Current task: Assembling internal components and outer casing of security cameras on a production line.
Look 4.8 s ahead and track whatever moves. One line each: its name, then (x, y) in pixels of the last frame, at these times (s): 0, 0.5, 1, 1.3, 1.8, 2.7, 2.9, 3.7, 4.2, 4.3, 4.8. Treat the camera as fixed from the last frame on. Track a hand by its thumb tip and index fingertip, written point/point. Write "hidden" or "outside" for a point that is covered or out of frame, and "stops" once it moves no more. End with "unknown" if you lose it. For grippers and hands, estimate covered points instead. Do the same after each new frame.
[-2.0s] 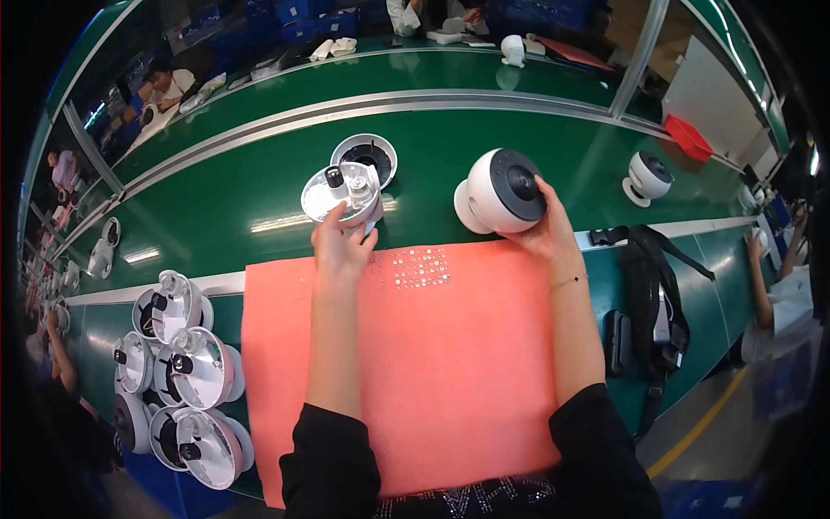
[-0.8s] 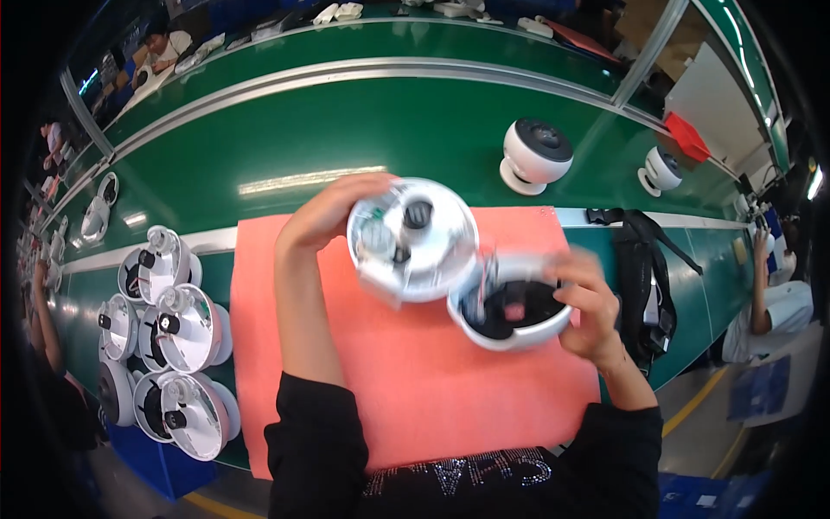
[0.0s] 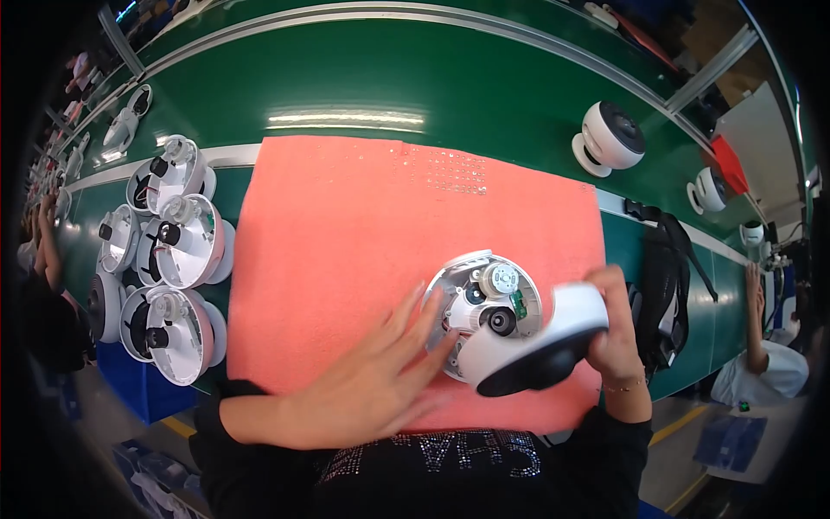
white security camera with black face: (499, 322) (500, 324) (496, 320) (496, 318) (492, 324) (464, 59) (419, 61) (459, 82) (507, 99) (519, 117) (519, 117)
left hand: (441, 389)/(451, 338) (458, 360)/(417, 316) (447, 337)/(392, 333) (459, 333)/(394, 333) (467, 329)/(441, 303) (369, 157)/(372, 78) (333, 136)/(352, 65) (399, 73)/(439, 79) (445, 79)/(426, 66) (449, 70)/(424, 56) (437, 140)/(424, 119)
right hand: (581, 344)/(577, 283) (546, 316)/(550, 280) (530, 272)/(540, 292) (501, 351)/(518, 294) (506, 301)/(500, 270) (482, 181)/(524, 35) (425, 164)/(489, 39) (432, 126)/(500, 91) (527, 104)/(511, 111) (499, 118)/(490, 129) (344, 380)/(322, 369)

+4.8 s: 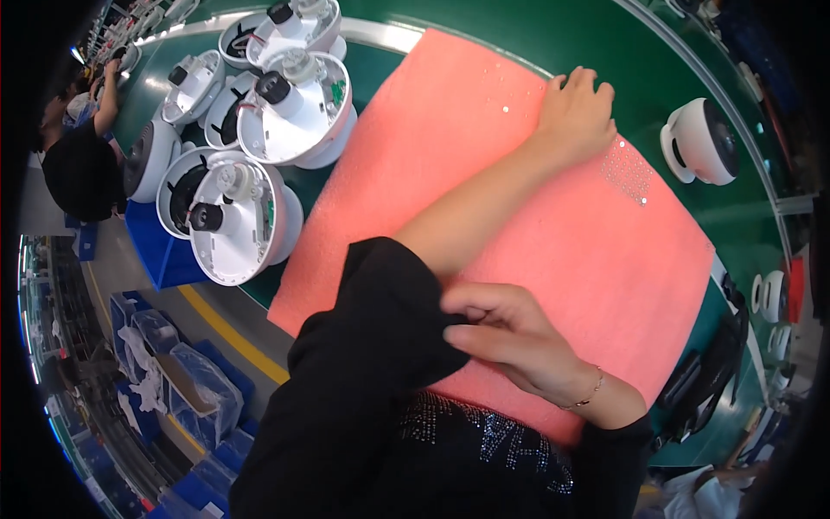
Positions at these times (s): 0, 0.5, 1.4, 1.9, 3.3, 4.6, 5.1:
white security camera with black face: hidden hidden hidden outside (618, 307) (570, 317) (559, 317)
left hand: (604, 119)/(599, 91) (625, 109)/(616, 104) (402, 12)/(371, 39) outside (600, 254)/(590, 263) (511, 392)/(519, 326) (481, 383)/(520, 340)
right hand: (446, 340)/(422, 314) (542, 432)/(516, 416) (453, 285)/(421, 256) (442, 290)/(419, 275) (676, 335)/(654, 299) (622, 393)/(646, 323) (582, 439)/(635, 344)

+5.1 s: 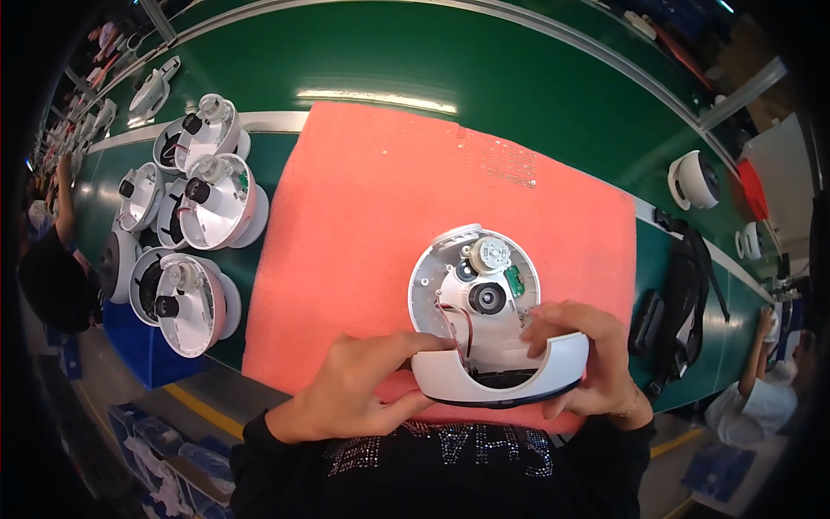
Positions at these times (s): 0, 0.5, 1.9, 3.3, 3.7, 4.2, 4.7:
white security camera with black face: (482, 315) (485, 312) (490, 281) (484, 301) (485, 302) (491, 304) (490, 309)
left hand: (431, 391)/(444, 344) (430, 389)/(440, 343) (436, 314)/(432, 262) (424, 351)/(419, 291) (416, 337)/(410, 258) (439, 351)/(423, 302) (454, 378)/(434, 340)
right hand: (535, 409)/(548, 312) (531, 405)/(538, 344) (508, 355)/(560, 232) (519, 362)/(538, 276) (529, 356)/(539, 255) (525, 367)/(545, 263) (533, 378)/(546, 271)

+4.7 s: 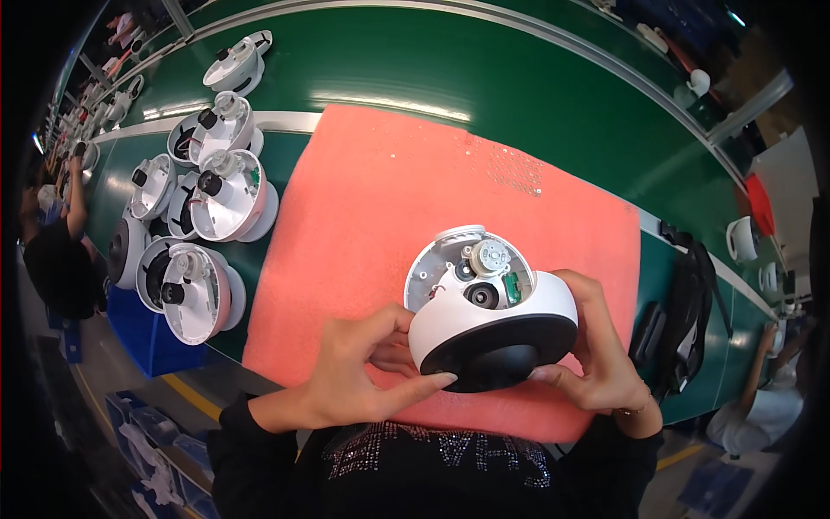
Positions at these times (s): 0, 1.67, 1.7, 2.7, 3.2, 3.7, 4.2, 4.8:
white security camera with black face: (486, 311) (475, 302) (484, 305) (476, 307) (469, 302) (474, 299) (467, 303) (496, 287)
left hand: (446, 378)/(429, 339) (439, 330)/(390, 316) (439, 335)/(394, 319) (450, 339)/(436, 293) (430, 324)/(378, 301) (437, 314)/(374, 291) (432, 312)/(374, 286) (463, 350)/(452, 223)
right hand: (526, 383)/(544, 277) (531, 290)/(543, 278) (533, 308)/(542, 277) (523, 297)/(534, 289) (520, 254)/(543, 284) (521, 262)/(547, 281) (498, 365)/(448, 320) (485, 334)/(533, 241)

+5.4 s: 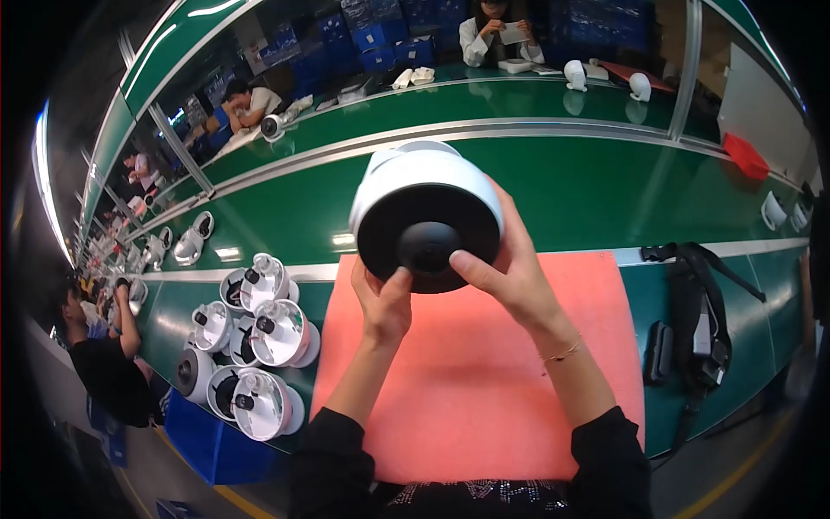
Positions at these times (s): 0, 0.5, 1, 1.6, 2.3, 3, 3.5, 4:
white security camera with black face: (427, 218) (436, 195) (482, 184) (511, 179) (558, 206) stops
white security camera with black face: (285, 250) (285, 250) (285, 250) (285, 250) (453, 207) (455, 276) (492, 408) (506, 397)
left hand: (403, 270)/(384, 226) (375, 223)/(399, 197) (439, 194)/(466, 199) (490, 236)/(440, 170) (415, 206)/(428, 212) (414, 210)/(425, 222) (556, 345)/(564, 342) (476, 435)/(439, 372)
right hand: (450, 262)/(478, 174) (444, 249)/(479, 181) (493, 211)/(504, 190) (528, 223)/(546, 164) (529, 215)/(522, 214) (579, 329)/(576, 332) (560, 473)/(541, 436) (535, 371)/(522, 347)

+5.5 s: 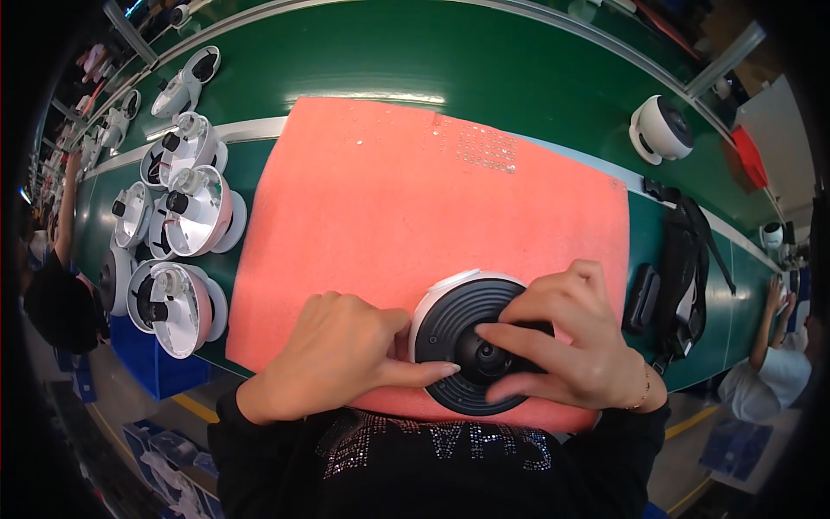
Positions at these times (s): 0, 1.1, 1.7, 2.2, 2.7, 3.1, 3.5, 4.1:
white security camera with black face: (477, 341) (470, 269) (400, 39) (451, 58) (456, 62) (505, 68) (566, 88) (582, 95)
left hand: (434, 373)/(385, 351) (440, 343)/(425, 211) (311, 112)/(350, 46) (416, 48)/(445, 65) (447, 78)/(439, 70) (404, 209)/(337, 149) (223, 311)/(227, 287) (220, 329)/(210, 323)
right hand: (507, 392)/(502, 326) (469, 331)/(508, 210) (437, 143)/(486, 12) (500, 62)/(465, 76) (481, 82)/(470, 80) (539, 66)/(518, 71) (584, 82)/(558, 97) (512, 104)/(511, 101)

